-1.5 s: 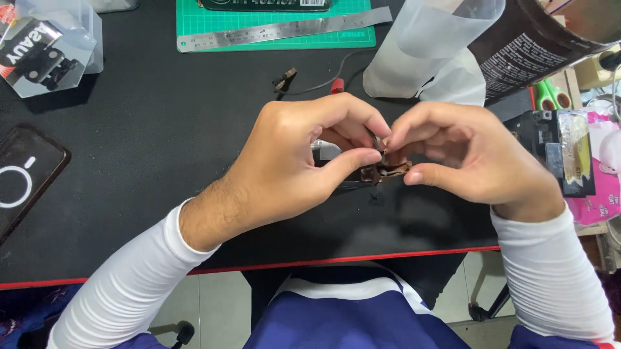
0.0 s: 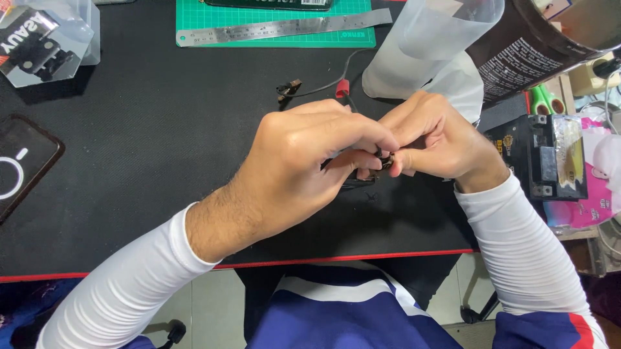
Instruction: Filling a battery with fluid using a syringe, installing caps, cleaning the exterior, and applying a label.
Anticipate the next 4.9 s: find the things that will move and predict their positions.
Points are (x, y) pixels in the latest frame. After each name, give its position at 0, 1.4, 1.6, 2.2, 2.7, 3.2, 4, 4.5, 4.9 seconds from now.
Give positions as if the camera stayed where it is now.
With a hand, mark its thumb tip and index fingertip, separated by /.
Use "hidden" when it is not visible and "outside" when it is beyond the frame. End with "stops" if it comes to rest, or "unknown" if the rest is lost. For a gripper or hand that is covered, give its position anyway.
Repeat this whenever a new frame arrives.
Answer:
copper alligator clamp on cable: (288, 90) (288, 90) (288, 90) (288, 90) (288, 90) (245, 88) (232, 165) (241, 191) (243, 184)
left hand: (378, 144)/(388, 150) (361, 154)/(383, 121) (355, 161)/(373, 126) (375, 171)/(391, 143) (241, 95)/(273, 75) (269, 86)/(277, 88) (288, 143)/(274, 135) (278, 160)/(290, 152) (289, 172)/(280, 142)
right hand: (389, 168)/(393, 177) (386, 175)/(362, 164) (390, 169)/(374, 140) (385, 160)/(385, 166) (418, 147)/(421, 103) (387, 97)/(388, 60) (300, 152)/(286, 114) (307, 177)/(284, 149) (297, 133)/(304, 134)

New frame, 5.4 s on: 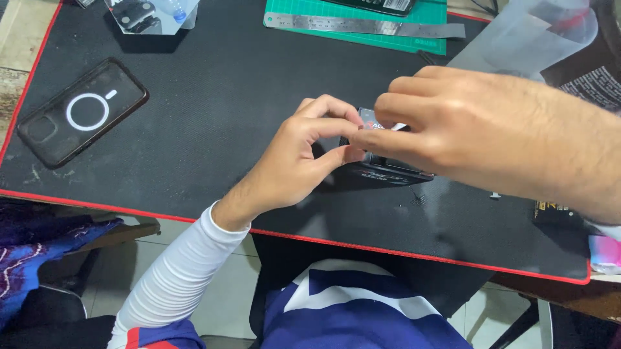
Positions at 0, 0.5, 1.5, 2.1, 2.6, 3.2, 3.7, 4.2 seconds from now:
copper alligator clamp on cable: (362, 135) (353, 138) (356, 152) (348, 151) hidden hidden hidden hidden
left hand: (361, 151)/(375, 143) (364, 157)/(377, 144) (347, 138)/(368, 130) (340, 146)/(361, 134) (346, 149)/(359, 146) (359, 157)/(359, 146) (360, 151)/(357, 146) (366, 157)/(353, 151)
right hand: (399, 132)/(379, 134) (410, 131)/(422, 150) (404, 124)/(437, 155) (394, 120)/(428, 154) (392, 124)/(425, 152) (384, 129)/(423, 160) (397, 134)/(426, 176) (390, 134)/(421, 167)

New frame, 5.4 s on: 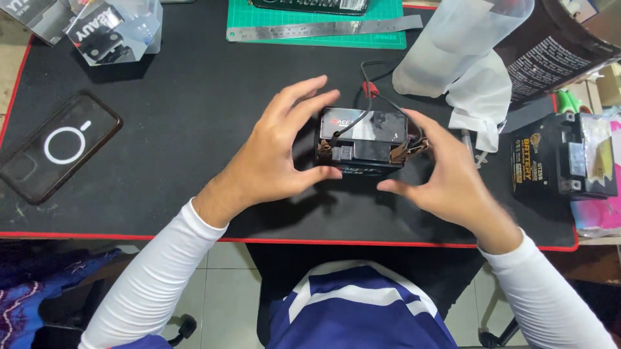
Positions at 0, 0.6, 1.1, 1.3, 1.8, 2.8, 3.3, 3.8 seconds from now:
small black battery with silver label: (362, 142) (341, 126) (296, 79) (286, 64) (275, 45) stops
left hand: (341, 171)/(336, 105) (320, 157)/(313, 93) (284, 112)/(263, 50) (274, 96)/(253, 35) (265, 74)/(239, 4) unknown
right hand: (378, 184)/(403, 109) (354, 160)/(371, 94) (317, 114)/(318, 58) (305, 101)/(306, 49) (294, 82)/(300, 28) (346, 147)/(346, 100) (347, 149)/(347, 105) (361, 148)/(360, 104)

